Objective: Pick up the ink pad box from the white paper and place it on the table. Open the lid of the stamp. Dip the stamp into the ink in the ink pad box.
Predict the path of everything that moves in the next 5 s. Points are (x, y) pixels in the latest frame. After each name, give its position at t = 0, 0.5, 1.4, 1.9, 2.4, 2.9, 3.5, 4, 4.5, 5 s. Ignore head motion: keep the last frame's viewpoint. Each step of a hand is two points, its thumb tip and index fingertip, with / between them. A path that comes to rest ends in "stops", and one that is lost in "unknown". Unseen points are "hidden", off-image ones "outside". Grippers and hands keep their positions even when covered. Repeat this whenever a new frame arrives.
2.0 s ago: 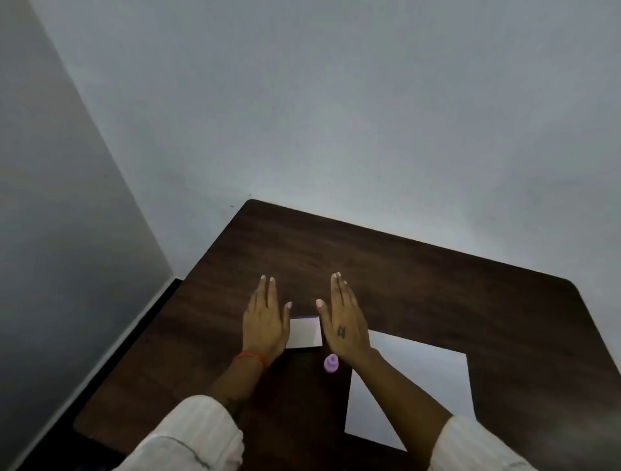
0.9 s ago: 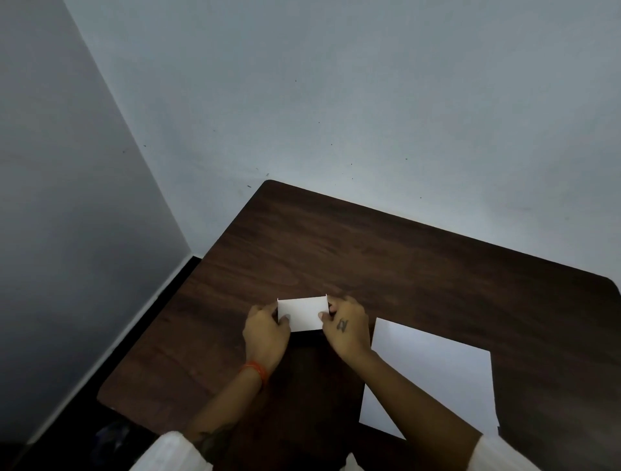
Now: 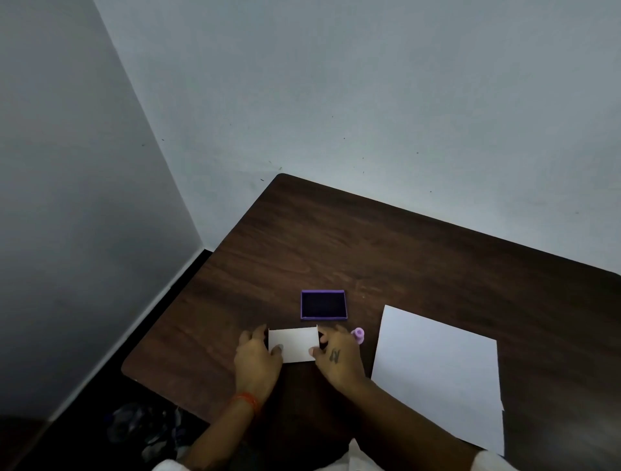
small lilac stamp: (358, 335) (358, 335) (368, 327) (370, 327) (378, 319) (389, 316) (373, 305) (311, 297) (305, 302) (310, 295)
left hand: (280, 343)/(264, 322) (351, 343)/(345, 300) (363, 333)/(362, 322) (363, 330)/(361, 318) (360, 335)/(358, 319) (359, 348)/(360, 339) (316, 314)/(309, 285) (309, 316)/(302, 281) stops
right hand: (309, 347)/(314, 329) (353, 322)/(365, 307) (363, 321)/(362, 319) (363, 323)/(362, 318) (379, 320)/(373, 315) (387, 325)/(383, 315) (373, 313)/(369, 302) (314, 298)/(311, 298) (310, 307)/(308, 290) (318, 293)/(316, 294)

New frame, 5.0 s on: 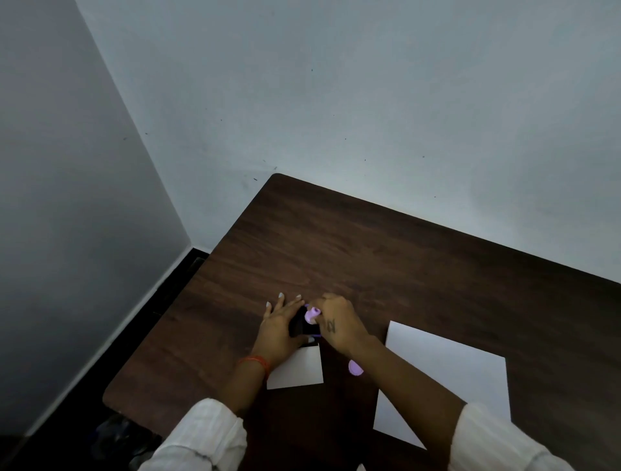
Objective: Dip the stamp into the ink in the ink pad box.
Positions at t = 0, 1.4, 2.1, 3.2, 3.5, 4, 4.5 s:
small lilac stamp: (313, 315) (315, 313) (317, 322) (328, 325) (329, 323) (337, 318) (334, 310)
right hand: (320, 309)/(317, 309) (317, 315)/(315, 304) (321, 324)/(315, 314) (331, 329)/(327, 320) (337, 327)/(333, 322) (338, 312)/(336, 307) (339, 310)/(335, 304)

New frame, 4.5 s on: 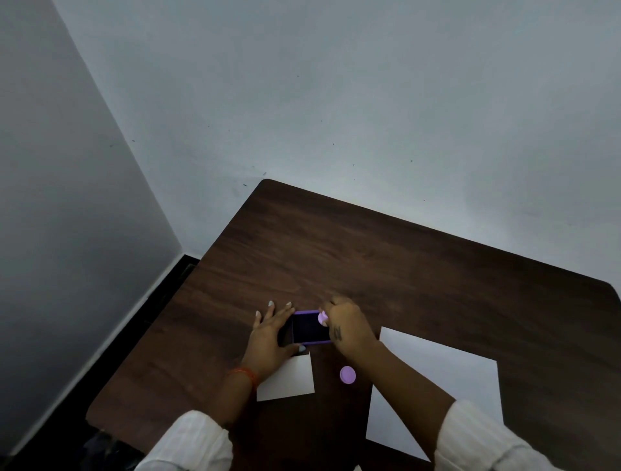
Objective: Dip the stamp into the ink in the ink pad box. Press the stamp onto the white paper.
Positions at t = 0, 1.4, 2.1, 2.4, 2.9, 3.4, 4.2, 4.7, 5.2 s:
small lilac stamp: (324, 318) (410, 337) (445, 353) (415, 339) (388, 335) (384, 336) (382, 336) (399, 331) (416, 373)
left hand: (302, 341)/(292, 300) (305, 339)/(293, 296) (390, 362)/(391, 321) (386, 364)/(383, 321) (386, 364)/(382, 320) (385, 363)/(382, 320) (385, 362)/(382, 320) (387, 362)/(384, 321) (367, 383)/(357, 336)
right hand: (329, 318)/(326, 311) (408, 342)/(401, 335) (445, 355)/(436, 347) (408, 333)/(409, 333) (385, 329)/(392, 328) (378, 342)/(384, 326) (380, 349)/(384, 336) (392, 331)/(392, 329) (416, 373)/(405, 369)

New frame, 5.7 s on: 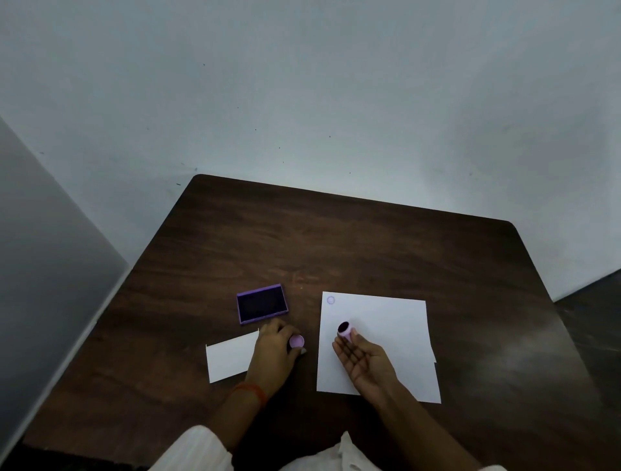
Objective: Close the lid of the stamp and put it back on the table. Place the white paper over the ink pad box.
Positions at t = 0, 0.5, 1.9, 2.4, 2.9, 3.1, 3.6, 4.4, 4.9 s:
small white paper cover: (233, 356) (233, 356) (233, 356) (233, 356) (233, 356) (233, 356) (240, 355) (260, 308) (265, 309)
small lilac stamp: (346, 331) (317, 325) (310, 328) (308, 323) (299, 327) (299, 326) (299, 326) hidden hidden
round lilac stamp lid: (297, 342) (300, 330) (300, 330) (297, 326) (298, 332) (298, 332) (297, 333) hidden hidden
left hand: (305, 343)/(301, 328) (305, 330)/(307, 316) (306, 328)/(305, 318) (302, 330)/(299, 314) (276, 343)/(267, 312) (268, 338)/(257, 307) (220, 356)/(198, 340) (243, 314)/(224, 301) (251, 316)/(232, 303)
right hand: (347, 331)/(339, 330) (310, 320)/(315, 315) (300, 322)/(304, 324) (295, 321)/(299, 322) (289, 332)/(298, 321) (284, 318)/(296, 299) (245, 353)/(254, 324) (270, 306)/(276, 287) (271, 305)/(279, 288)

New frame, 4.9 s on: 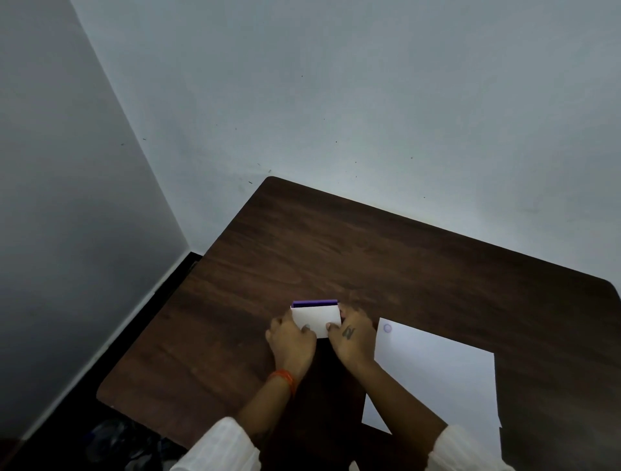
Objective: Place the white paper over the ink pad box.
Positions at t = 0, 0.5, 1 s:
left hand: (306, 327)/(289, 310) (305, 327)/(295, 312) (295, 317)/(292, 310)

